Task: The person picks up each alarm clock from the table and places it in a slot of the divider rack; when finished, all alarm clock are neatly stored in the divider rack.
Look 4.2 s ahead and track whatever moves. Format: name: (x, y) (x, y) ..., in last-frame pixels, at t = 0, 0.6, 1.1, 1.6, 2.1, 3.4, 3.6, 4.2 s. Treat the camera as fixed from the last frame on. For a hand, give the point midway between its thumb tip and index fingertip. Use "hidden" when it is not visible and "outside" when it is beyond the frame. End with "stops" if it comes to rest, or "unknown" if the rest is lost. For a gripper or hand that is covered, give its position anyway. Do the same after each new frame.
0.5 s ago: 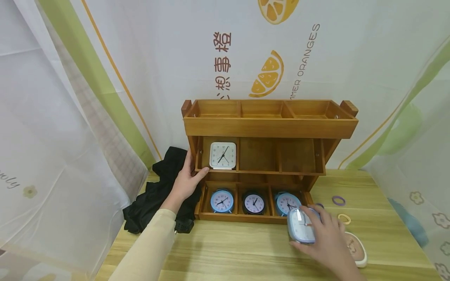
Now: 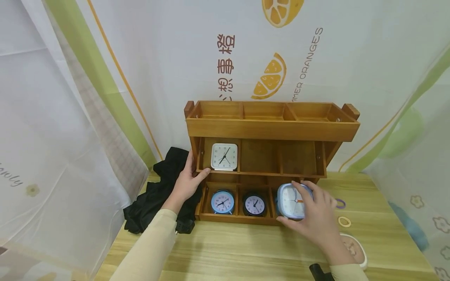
light blue square alarm clock: (293, 201) (275, 170) (261, 157) stops
right hand: (285, 202) (266, 173) (254, 160) (250, 156) (250, 155) (277, 181) (284, 190) (309, 215)

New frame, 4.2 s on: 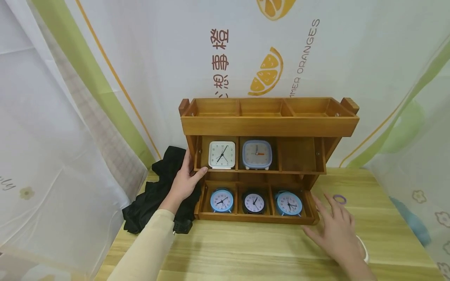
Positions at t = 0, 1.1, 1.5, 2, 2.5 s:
cream alarm clock with pink face: (352, 247) (344, 245) (344, 237) (337, 197) (306, 171)
right hand: (309, 213) (336, 242) (340, 235) (333, 197) (303, 169)

